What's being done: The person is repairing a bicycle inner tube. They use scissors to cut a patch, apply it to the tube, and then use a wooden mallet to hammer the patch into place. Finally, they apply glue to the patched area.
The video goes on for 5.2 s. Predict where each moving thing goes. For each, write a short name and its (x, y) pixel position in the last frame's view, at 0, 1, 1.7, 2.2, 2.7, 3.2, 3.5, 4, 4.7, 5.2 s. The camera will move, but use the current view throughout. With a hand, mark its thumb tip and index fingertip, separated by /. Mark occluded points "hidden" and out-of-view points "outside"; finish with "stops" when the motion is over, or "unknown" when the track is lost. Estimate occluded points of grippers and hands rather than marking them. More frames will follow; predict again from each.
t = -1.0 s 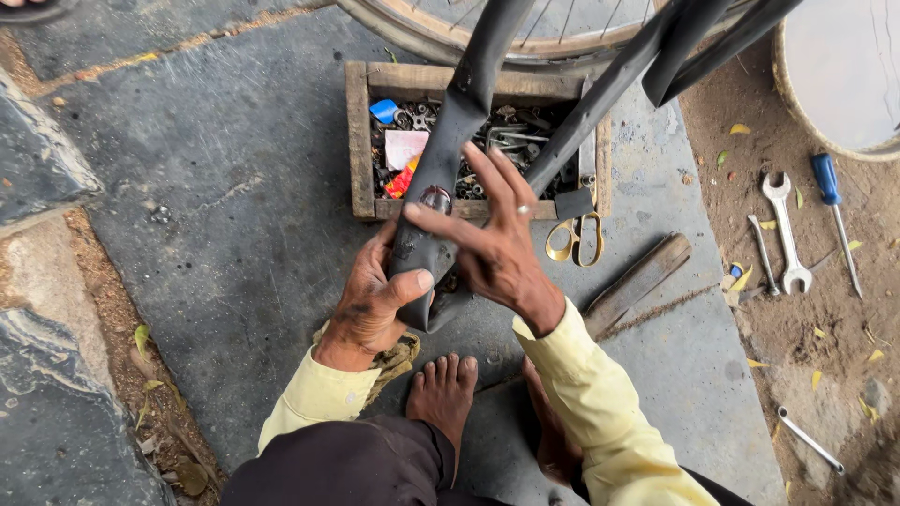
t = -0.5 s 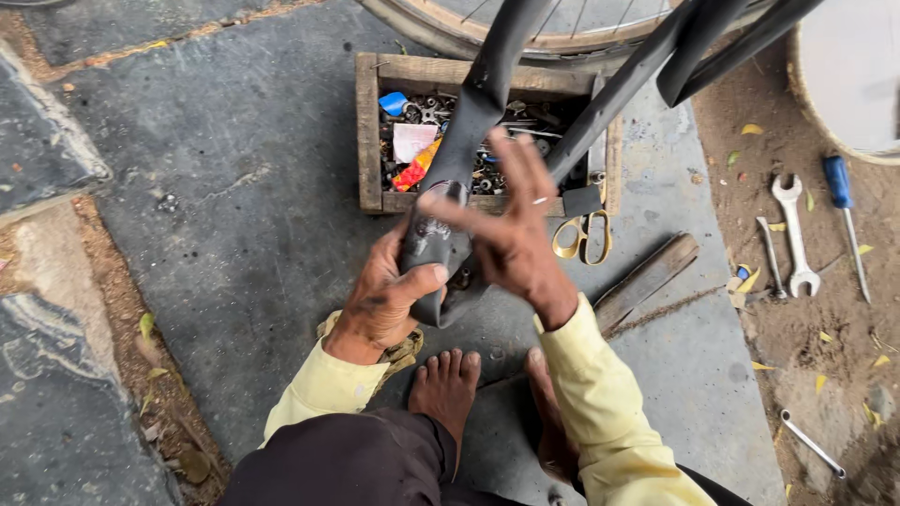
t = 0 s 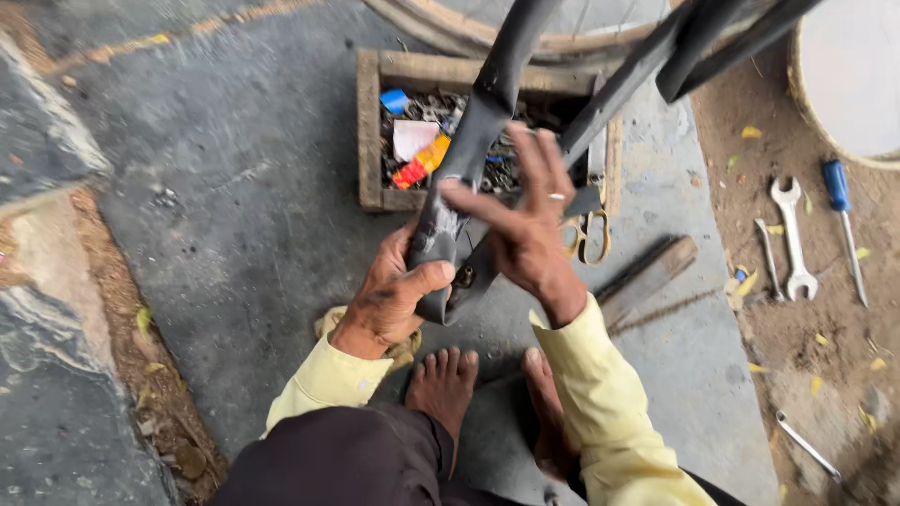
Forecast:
black rubber inner tube: (472, 138) (473, 136) (472, 140) (472, 144) (467, 158) (464, 152) (466, 150) (467, 150) (460, 144) (461, 145)
right hand: (505, 221)/(450, 198) (481, 249)/(453, 202) (469, 269)/(439, 228) (469, 278)/(442, 228) (469, 247)/(453, 202) (463, 270)/(439, 227) (465, 272)/(441, 229) (455, 246)/(441, 209) (470, 263)/(450, 224) (482, 233)/(464, 196)

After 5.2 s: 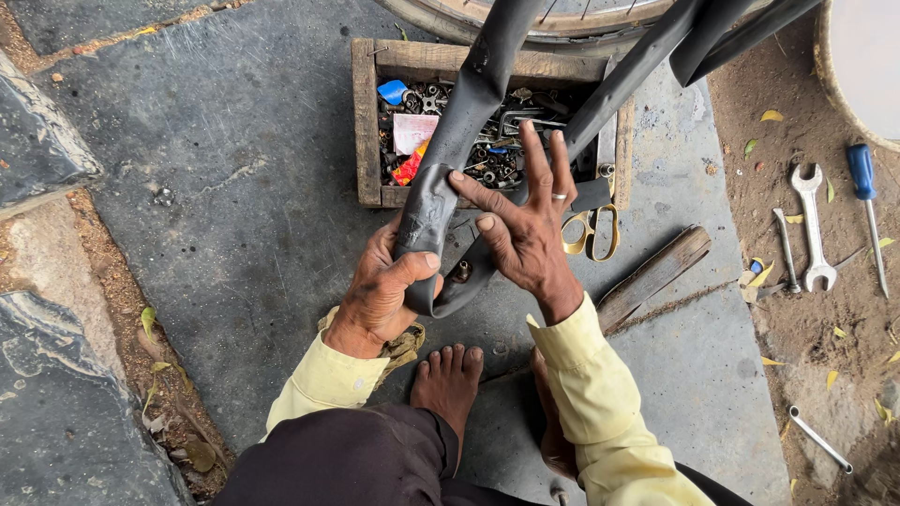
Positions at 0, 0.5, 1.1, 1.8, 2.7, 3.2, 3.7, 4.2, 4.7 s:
black rubber inner tube: (457, 126) (448, 124) (447, 103) (437, 129) (448, 145) (446, 141) (446, 140) (443, 142) (450, 138)
red and yellow glue tube: (409, 166) (409, 166) (409, 166) (630, 166) (667, 227) (666, 224) (678, 229) (654, 226) (705, 191)
left hand: (432, 258)/(438, 222) (420, 251)/(428, 210) (426, 249)/(431, 184) (422, 247)/(417, 183) (429, 252)/(410, 172) (427, 251)/(412, 176) (425, 249)/(410, 173) (425, 247)/(410, 175) (417, 244)/(409, 172)
right hand: (479, 219)/(461, 180) (446, 271)/(428, 232) (477, 147)/(474, 130) (644, 157)/(654, 143) (702, 191)/(702, 187) (702, 188)/(704, 184) (705, 195)/(704, 191) (713, 198)/(714, 188) (709, 166)/(723, 142)

